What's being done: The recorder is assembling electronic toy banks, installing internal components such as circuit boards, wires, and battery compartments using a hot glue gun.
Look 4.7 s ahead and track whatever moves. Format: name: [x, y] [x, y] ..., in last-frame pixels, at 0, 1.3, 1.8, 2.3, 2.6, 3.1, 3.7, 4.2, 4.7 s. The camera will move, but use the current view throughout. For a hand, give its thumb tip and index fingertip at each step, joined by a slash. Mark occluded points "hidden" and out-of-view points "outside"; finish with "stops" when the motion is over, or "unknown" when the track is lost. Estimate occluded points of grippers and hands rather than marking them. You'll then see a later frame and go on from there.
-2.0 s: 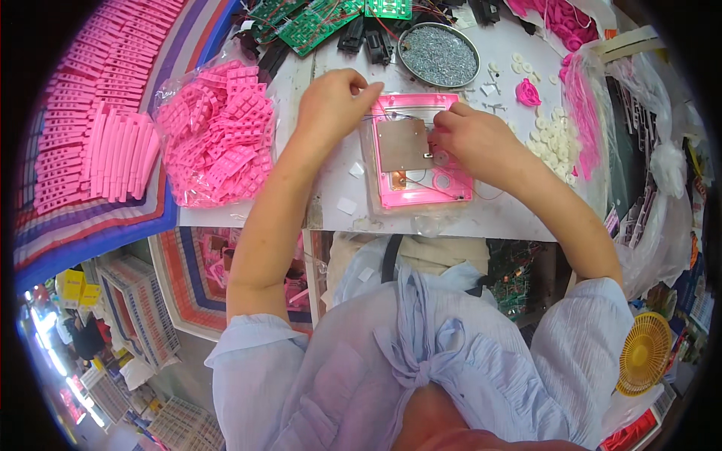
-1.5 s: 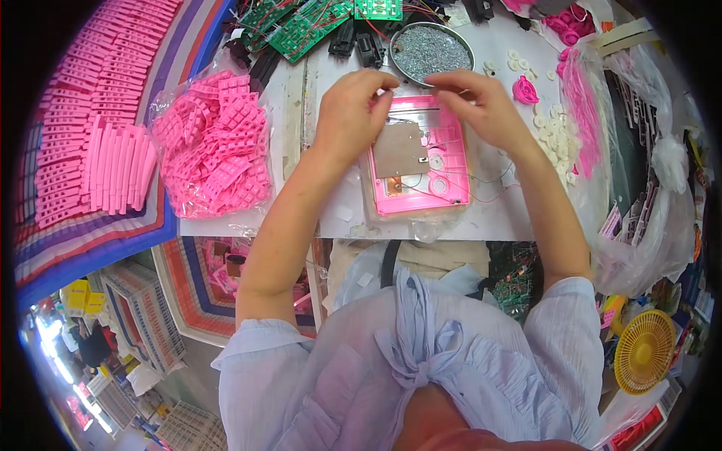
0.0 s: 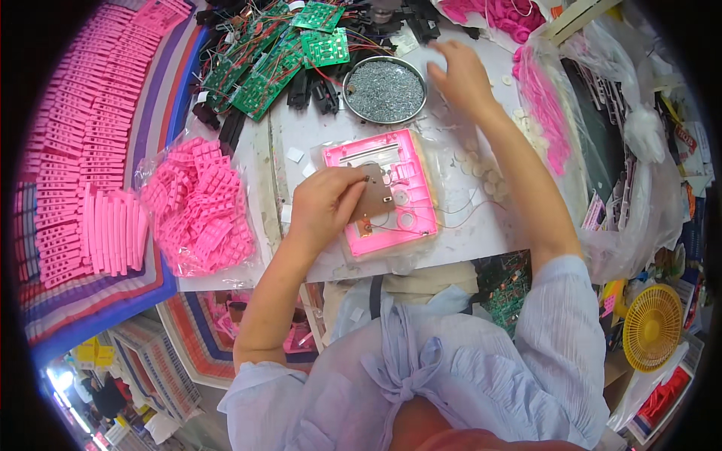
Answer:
black plastic mechanism housing: hidden [381, 188] [379, 187] [373, 193] [372, 192] [387, 186] [384, 184] [399, 176] [394, 177]
gray electric screwdriver: [575, 48] [575, 48] [575, 48] [575, 48] [575, 48] [575, 48] [407, 36] [545, 145] [532, 179]
left hand: [358, 182]/[360, 173] [355, 185]/[353, 177] [363, 179]/[356, 180] [363, 181]/[356, 180] [362, 180]/[356, 177] [363, 171]/[357, 170] [397, 85]/[384, 84] [394, 184]/[394, 177] [390, 208]/[377, 193]
right hand: [426, 63]/[429, 42] [396, 198]/[374, 174] [395, 202]/[378, 181] [393, 205]/[387, 185] [392, 205]/[385, 183] [480, 132]/[477, 107] [386, 9]/outside [473, 161]/[461, 107] [422, 204]/[422, 157]

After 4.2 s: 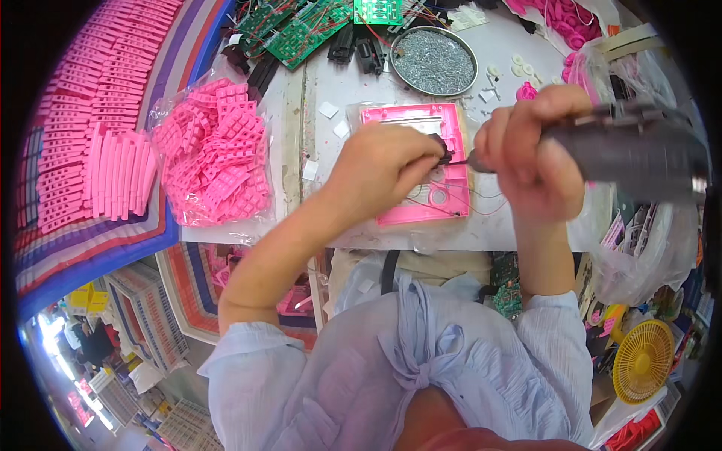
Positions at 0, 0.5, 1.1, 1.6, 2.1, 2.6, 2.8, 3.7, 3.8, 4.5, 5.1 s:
black plastic mechanism housing: [433, 151] [428, 151] [417, 160] [413, 160] [422, 151] [418, 117] [417, 116] [418, 118] stops
gray electric screwdriver: [604, 152] [591, 181] [534, 134] [516, 154] hidden hidden hidden [549, 19] [576, 39] [569, 75] [472, 23]
left hand: [436, 157]/[436, 149] [427, 180]/[417, 163] [403, 182]/[396, 148] [404, 180]/[396, 150] [406, 171]/[386, 129] [408, 167]/[392, 123] [410, 166]/[394, 121] [434, 62]/[427, 63] [446, 80]/[435, 77] [436, 129]/[427, 110] [426, 129]/[423, 105]
right hand: [545, 148]/[541, 90] [495, 180]/[498, 130] [430, 142]/[434, 109] [400, 153]/[417, 137] [441, 167]/[422, 121] [432, 102]/[443, 92] [434, 130]/[429, 102] [494, 17]/outside [521, 38]/[506, 6] [493, 73]/[492, 48] [428, 75]/[416, 57]

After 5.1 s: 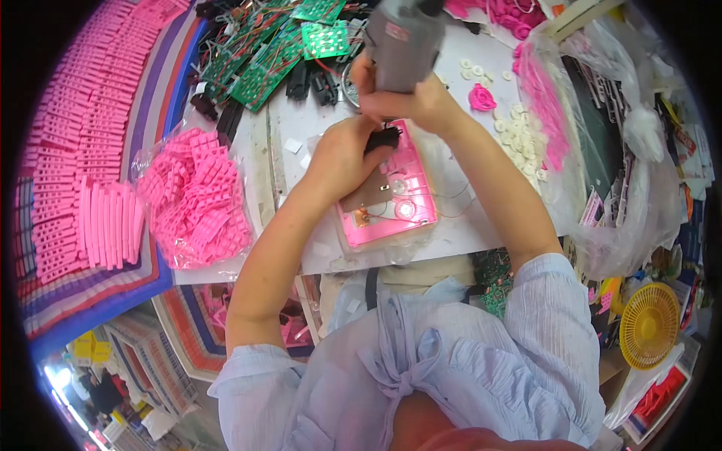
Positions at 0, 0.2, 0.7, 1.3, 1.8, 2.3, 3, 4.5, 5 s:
pink bank panel with fitted circuit board: [386, 186] [361, 208] hidden hidden hidden hidden hidden hidden hidden
black plastic mechanism housing: [380, 140] [332, 175] hidden hidden hidden hidden hidden hidden hidden
gray electric screwdriver: [404, 43] [539, 25] stops
round magenta knob: [482, 98] [482, 98] [427, 150] [398, 192] stops
left hand: [382, 150]/[376, 129] [331, 197]/[330, 164] [342, 273]/[342, 232] [318, 183]/[300, 136] [78, 205]/[76, 207] [326, 231]/[310, 180] [344, 181]/[329, 135] [341, 205]/[292, 136] [327, 217]/[265, 149]
right hand: [370, 102]/[357, 87] [461, 77]/[454, 62] [447, 144]/[440, 136] [421, 171]/[408, 156] [433, 183]/[430, 176] [380, 233]/[357, 168] [590, 183]/[596, 172] [419, 207]/[402, 150] [417, 170]/[388, 150]

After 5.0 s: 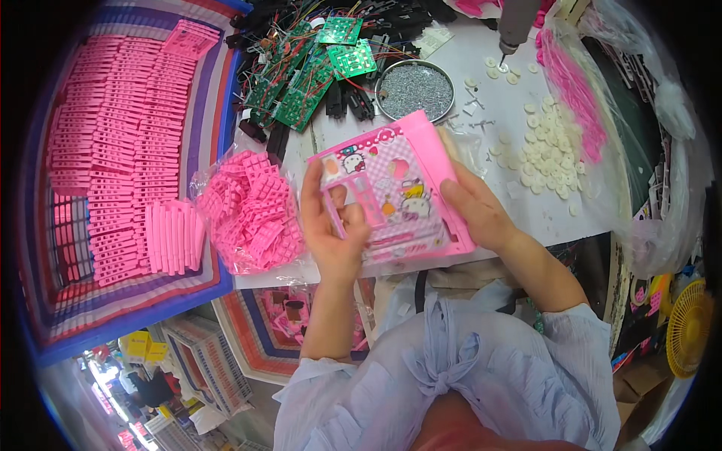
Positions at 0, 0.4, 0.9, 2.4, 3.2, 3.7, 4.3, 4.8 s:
pink bank panel with keypad holes: [397, 189] [403, 183] [404, 186] [393, 169] [398, 144] [455, 202] [450, 186] [422, 178]
Hello Kitty printed faceplate: [384, 197] [392, 203] [395, 208] [388, 185] [405, 166] hidden hidden hidden
left hand: [365, 225]/[306, 169] [396, 216]/[339, 169] [398, 222]/[343, 175] [340, 194]/[361, 206] [344, 169]/[345, 155] [428, 244]/[435, 224] [417, 224]/[423, 211] [391, 224]/[392, 205]
right hand: [443, 175]/[417, 159] [436, 191]/[409, 164] [436, 202]/[412, 176] [442, 231]/[426, 195] [452, 174]/[435, 147] [471, 191]/[450, 162] [475, 178]/[456, 150] [462, 190]/[440, 147]

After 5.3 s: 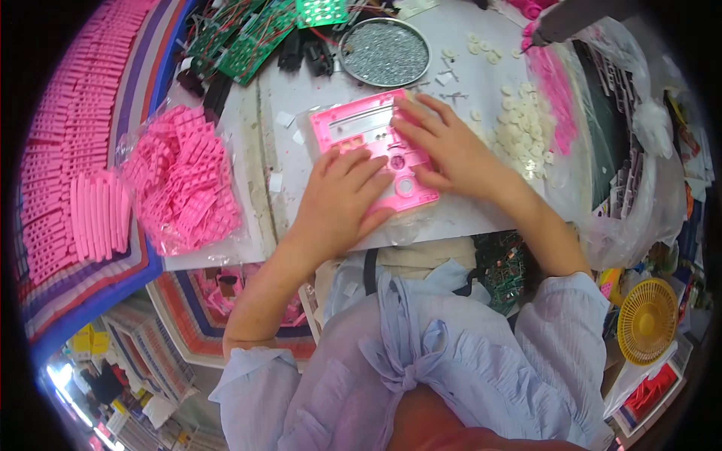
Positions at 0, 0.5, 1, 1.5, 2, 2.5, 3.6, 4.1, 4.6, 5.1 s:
gray electric screwdriver: [575, 17] [575, 17] [575, 17] [575, 17] [575, 17] hidden [562, 149] [495, 117] [539, 67] [552, 50]
small white plastic disc: hidden hidden [456, 107] [407, 154] hidden hidden [397, 162] stops
left hand: [377, 205]/[384, 175] [383, 195]/[386, 173] [393, 170]/[391, 167] [368, 161]/[366, 157] [372, 109]/[363, 106] [375, 60]/[376, 57] [408, 192]/[406, 183] [399, 190]/[397, 174] [325, 150]/[322, 129] [176, 139]/[168, 138]
right hand: [420, 164]/[402, 121] [477, 104]/[485, 99] [463, 115]/[459, 109] [412, 157]/[415, 149] [404, 153]/[406, 141] [407, 154]/[408, 135] [466, 179]/[459, 132] [405, 139]/[411, 126] [478, 93]/[460, 53] [498, 57]/[501, 32]

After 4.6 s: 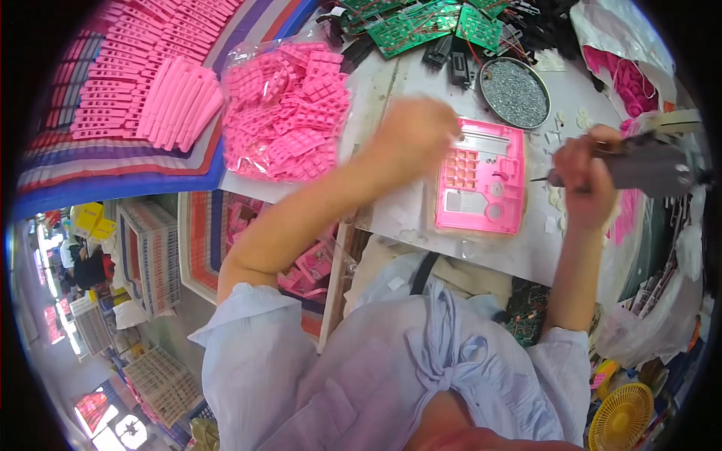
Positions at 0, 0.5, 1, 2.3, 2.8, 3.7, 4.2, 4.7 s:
gray electric screwdriver: [637, 166] [647, 156] [678, 124] stops
pink keypad button block: hidden [286, 72] [446, 182] hidden hidden [475, 175] stops
brown-backed circuit board with wires: hidden hidden hidden hidden hidden [430, 112] [425, 179] [405, 146]
left hand: [441, 150]/[446, 131] [308, 72]/[299, 66] [427, 164]/[437, 171] [390, 32]/[362, 43] outside [399, 136]/[395, 116] [410, 158]/[427, 143] [384, 129]/[402, 116]
right hand: [589, 164]/[587, 129] [608, 143]/[615, 124] [450, 194]/[446, 176] [435, 235]/[450, 162] [429, 235]/[444, 162] [454, 102]/[452, 85] [465, 156]/[449, 129] [481, 197]/[486, 187]

